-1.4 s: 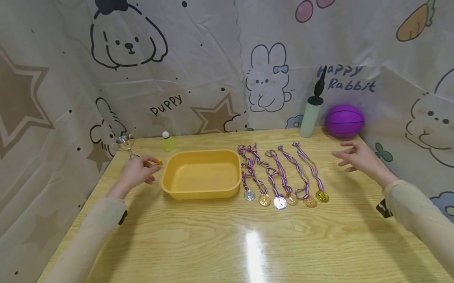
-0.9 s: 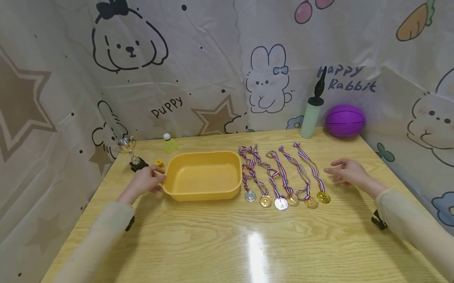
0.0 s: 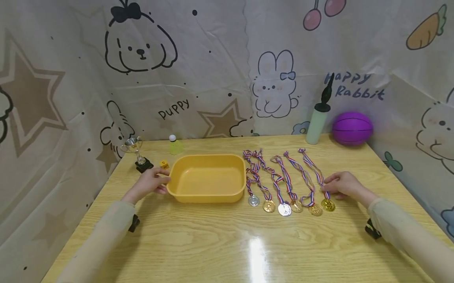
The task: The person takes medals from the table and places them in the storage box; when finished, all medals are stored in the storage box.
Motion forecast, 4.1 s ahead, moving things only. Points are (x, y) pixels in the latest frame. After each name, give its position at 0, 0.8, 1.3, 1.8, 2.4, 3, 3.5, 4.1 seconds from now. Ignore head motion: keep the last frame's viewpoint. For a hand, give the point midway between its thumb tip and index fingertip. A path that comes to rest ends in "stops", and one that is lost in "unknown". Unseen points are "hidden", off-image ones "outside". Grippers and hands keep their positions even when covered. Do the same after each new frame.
gold medal with striped ribbon: (328, 205) (330, 205) (329, 197) (327, 192) (325, 179) (306, 170) (280, 171) (242, 168)
right hand: (319, 185) (319, 185) (320, 175) (322, 171) (319, 158) (297, 147) (270, 147) (234, 147)

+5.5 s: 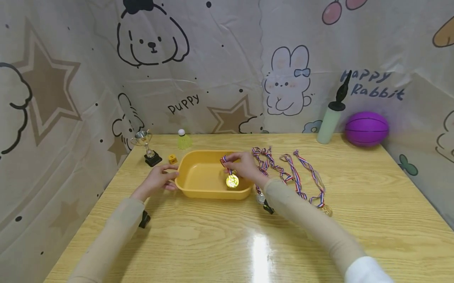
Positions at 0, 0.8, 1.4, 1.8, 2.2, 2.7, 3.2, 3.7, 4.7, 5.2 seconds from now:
right hand: (224, 163) (223, 175) (223, 174) (224, 169) (255, 166) (319, 167) (321, 182) (316, 187) (317, 189) (321, 188)

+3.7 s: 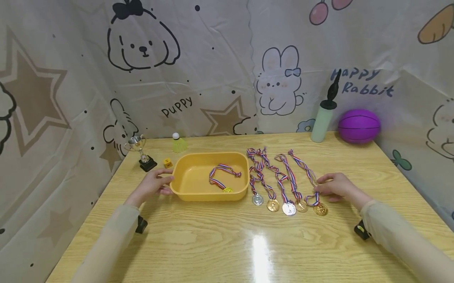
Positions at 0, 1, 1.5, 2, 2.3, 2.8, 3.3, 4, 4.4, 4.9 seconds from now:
bronze medal with striped ribbon: (321, 210) (321, 210) (323, 209) (325, 209) (328, 208) (331, 202) (329, 187) (305, 175) (289, 165) (246, 165)
right hand: (311, 185) (312, 187) (316, 186) (319, 182) (319, 181) (320, 178) (318, 161) (292, 148) (275, 138) (234, 140)

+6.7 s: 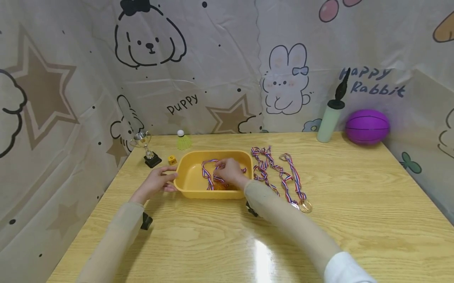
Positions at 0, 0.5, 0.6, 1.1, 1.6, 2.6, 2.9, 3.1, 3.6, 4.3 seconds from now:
bronze medal with striped ribbon: (306, 207) (306, 207) (306, 207) (306, 207) (306, 207) (306, 206) (307, 206) (306, 206) (310, 203) (314, 190)
right hand: (215, 169) (228, 160) (238, 158) (289, 163) (300, 180) (296, 192) (296, 192) (296, 192) (303, 187) (308, 175)

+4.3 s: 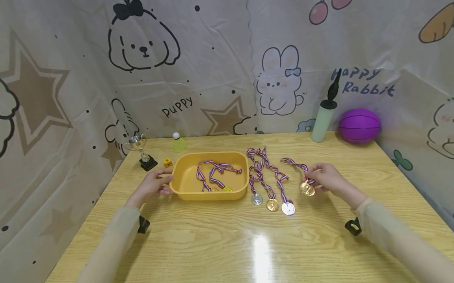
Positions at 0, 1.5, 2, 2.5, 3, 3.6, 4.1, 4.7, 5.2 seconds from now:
bronze medal with striped ribbon: (308, 189) (227, 164) (219, 177) (220, 186) stops
right hand: (302, 174) (225, 147) (217, 161) (216, 172) (217, 173) (217, 175) (217, 175) (221, 166) (272, 157)

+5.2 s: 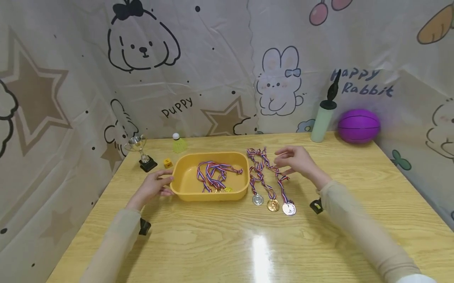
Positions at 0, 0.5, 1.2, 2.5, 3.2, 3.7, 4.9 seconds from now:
large silver medal with striped ribbon: (289, 209) (289, 209) (290, 209) (294, 208) (298, 206) (295, 196) (243, 162)
right hand: (273, 158) (284, 186) (280, 194) (285, 192) (286, 191) (285, 180) (230, 141)

